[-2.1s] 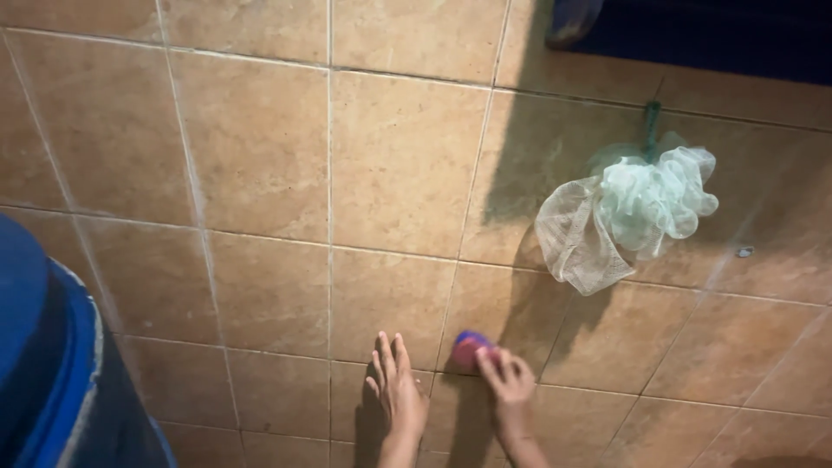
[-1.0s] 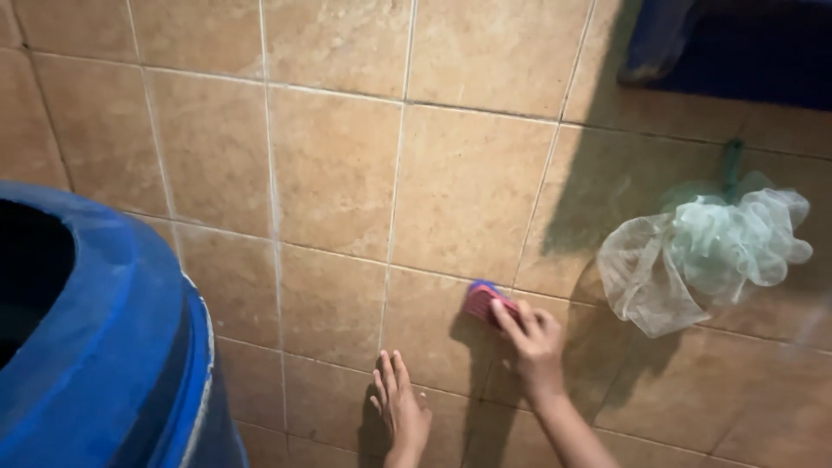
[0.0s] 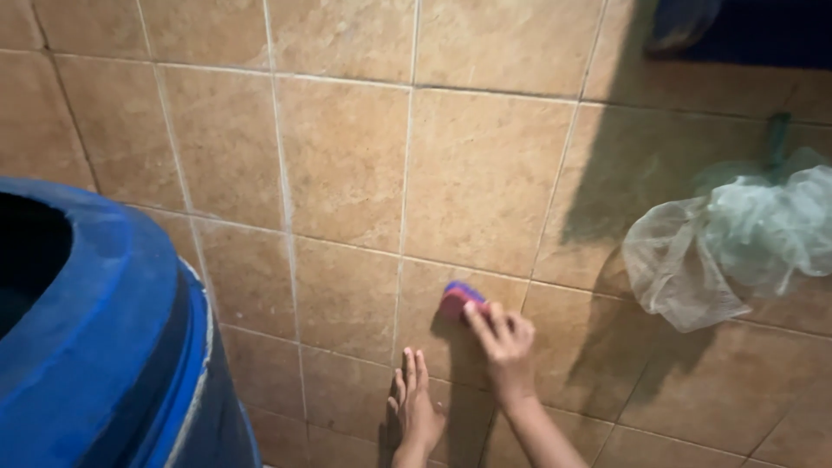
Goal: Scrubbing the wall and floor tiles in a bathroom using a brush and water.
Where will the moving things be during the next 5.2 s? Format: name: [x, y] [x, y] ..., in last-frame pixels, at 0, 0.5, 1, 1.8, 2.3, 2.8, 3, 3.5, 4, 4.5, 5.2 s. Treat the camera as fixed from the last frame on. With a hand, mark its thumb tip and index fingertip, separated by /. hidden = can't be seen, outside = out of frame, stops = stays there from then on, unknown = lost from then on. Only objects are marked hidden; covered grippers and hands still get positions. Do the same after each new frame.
pink scrub brush with blue bristles: [464, 304] [468, 274] [419, 356] [405, 357] [395, 317] [428, 276] [414, 300] [409, 375] [420, 330] [413, 272] [445, 292]
left hand: [436, 408]/[415, 351] [428, 406]/[408, 358] [424, 411]/[402, 369] [417, 424]/[393, 382] [410, 424]/[391, 384] [414, 425]/[393, 379] [411, 422]/[391, 378] [414, 416]/[387, 368] [410, 411]/[398, 360] [414, 427]/[399, 367] [415, 419]/[397, 359]
right hand: [486, 337]/[471, 306] [491, 308]/[468, 278] [442, 374]/[422, 348] [428, 371]/[408, 348] [419, 340]/[401, 316] [452, 308]/[432, 279] [433, 330]/[419, 304] [431, 396]/[413, 372] [440, 357]/[427, 333] [433, 305]/[421, 274] [464, 326]/[450, 298]

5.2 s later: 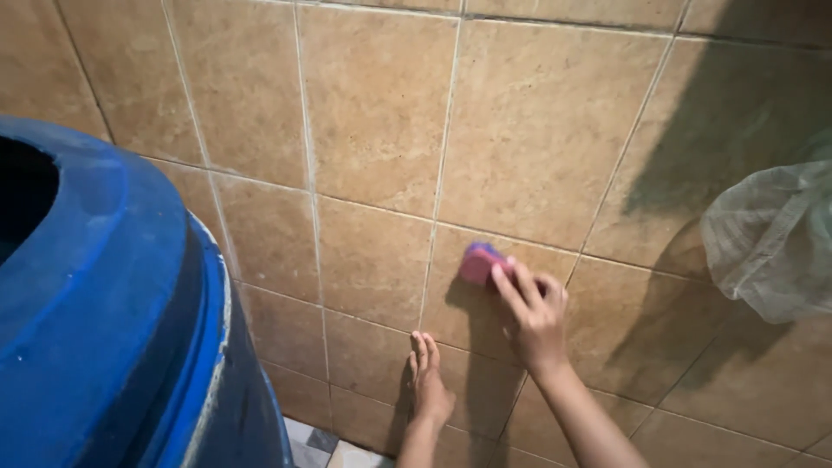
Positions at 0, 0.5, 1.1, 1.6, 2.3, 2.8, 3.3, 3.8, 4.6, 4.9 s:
pink scrub brush with blue bristles: [485, 266] [433, 335] [445, 283] [549, 284] [532, 300] [442, 318] [470, 287] [458, 333] [488, 336] [504, 348]
left hand: [442, 391]/[424, 330] [442, 388]/[428, 338] [458, 374]/[443, 324] [464, 378]/[441, 321] [455, 379]/[443, 320] [424, 351]/[425, 317] [410, 355]/[415, 308] [456, 335]/[452, 351] [496, 334]/[466, 328] [514, 352]/[493, 345]
right hand: [505, 305]/[491, 273] [458, 357]/[439, 329] [468, 316]/[453, 283] [568, 330]/[560, 286] [553, 344]/[539, 304] [467, 343]/[447, 313] [490, 325]/[475, 290] [481, 365]/[463, 337] [613, 338]/[613, 300] [640, 304]/[669, 262]

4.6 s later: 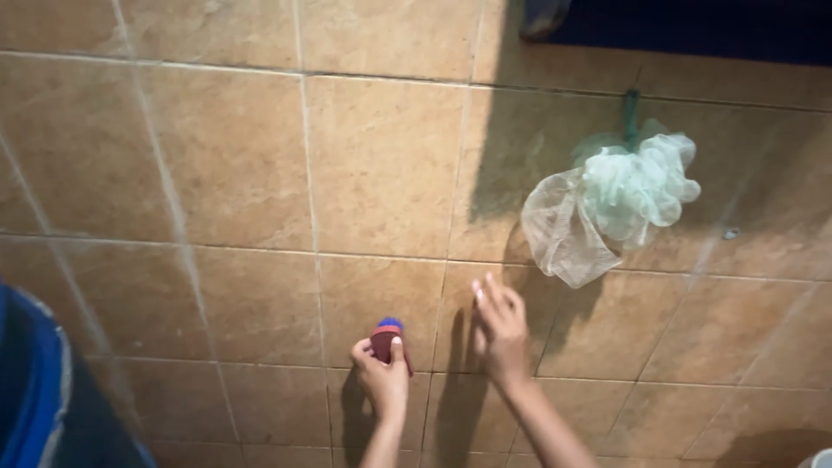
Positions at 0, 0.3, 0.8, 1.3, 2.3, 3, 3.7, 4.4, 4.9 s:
pink scrub brush with blue bristles: [389, 343] [401, 349] [404, 351] [356, 325] [372, 283] [342, 321] [435, 336] [431, 270] [366, 297]
left hand: [394, 339]/[369, 341] [410, 351]/[390, 349] [417, 359]/[402, 345] [367, 333]/[334, 316] [378, 296]/[353, 273] [350, 333]/[326, 309] [435, 352]/[429, 321] [436, 287]/[417, 258] [371, 311]/[351, 297]
right hand: [479, 318]/[471, 286] [491, 285]/[500, 248] [490, 286]/[502, 250] [493, 279]/[501, 248] [493, 278]/[500, 250] [496, 279]/[499, 253] [496, 280]/[498, 254] [500, 276]/[505, 249] [518, 281]/[517, 263]

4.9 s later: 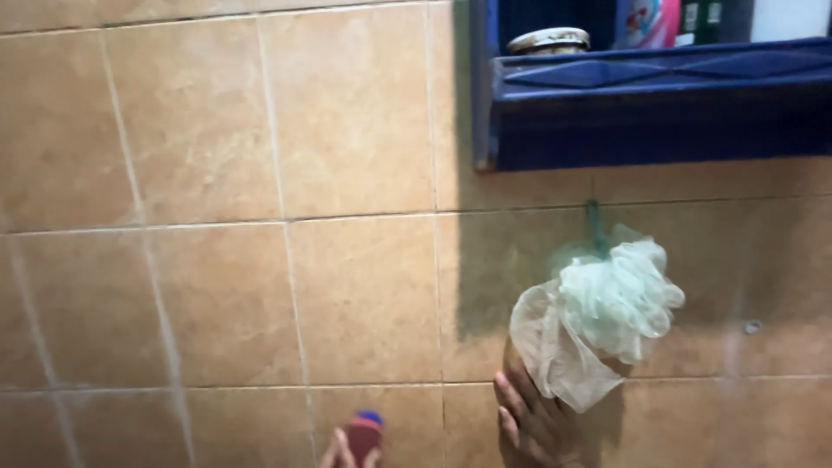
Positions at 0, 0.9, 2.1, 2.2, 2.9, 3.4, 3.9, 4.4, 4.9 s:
pink scrub brush with blue bristles: [361, 437] outside [506, 408] [515, 437] outside [452, 467] [606, 437] [481, 410] outside
left hand: [367, 455]/[344, 438] outside [496, 430]/[504, 389] [517, 455]/[529, 419] outside/[444, 460] outside outside outside outside
right hand: [508, 413]/[499, 393] [567, 419]/[568, 393] [570, 412]/[567, 390] [571, 412]/[569, 386] outside/[495, 453] outside/[460, 439] [582, 441]/[627, 425] [481, 436]/[470, 407] outside/[522, 463]

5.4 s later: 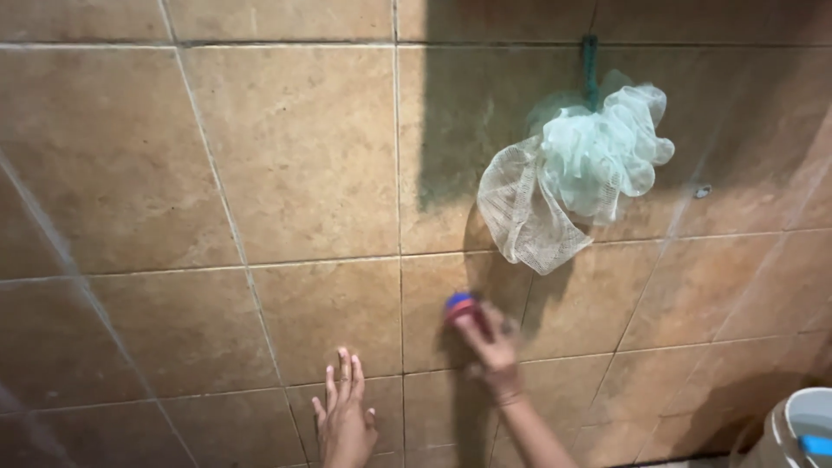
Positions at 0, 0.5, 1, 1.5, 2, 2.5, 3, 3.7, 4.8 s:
pink scrub brush with blue bristles: [465, 315] [451, 360] [470, 397] [322, 406] [384, 395] [314, 422] [420, 426] [299, 450] [342, 457]
left hand: [369, 414]/[354, 351] [365, 421]/[355, 355] outside/[294, 401] [304, 463]/[286, 420] outside/[286, 445] outside/[286, 460] outside/[296, 451] outside/[284, 464] outside/[291, 454]
right hand: [472, 349]/[461, 318] [442, 378]/[455, 355] [485, 415]/[462, 402] [333, 431]/[305, 415] [408, 413]/[376, 404] [332, 445]/[300, 430] [446, 445]/[412, 431] outside/[287, 458] outside/[330, 463]

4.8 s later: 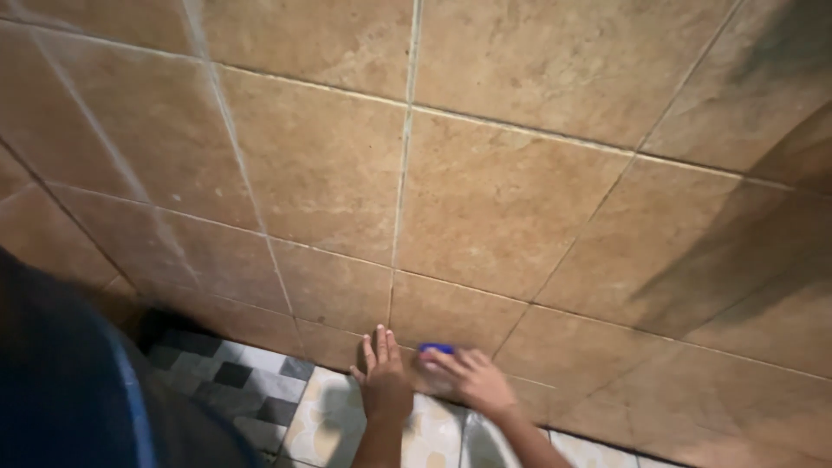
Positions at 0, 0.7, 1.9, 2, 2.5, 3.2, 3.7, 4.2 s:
pink scrub brush with blue bristles: [438, 358] [510, 351] [751, 415] [753, 441] [599, 393] [540, 367] [651, 401] [580, 375]
left hand: [404, 364]/[388, 333] [427, 368]/[421, 314] [589, 355]/[599, 305] [587, 353]/[598, 303] [593, 357]/[605, 306] [540, 349]/[577, 319] [506, 339]/[552, 316] [494, 339]/[547, 314]
right hand: [452, 383]/[426, 359] [526, 383]/[503, 354] [722, 417]/[770, 419] [736, 430]/[796, 456] [576, 396]/[618, 393] [530, 381]/[545, 365] [637, 391]/[696, 421] [568, 371]/[622, 387]

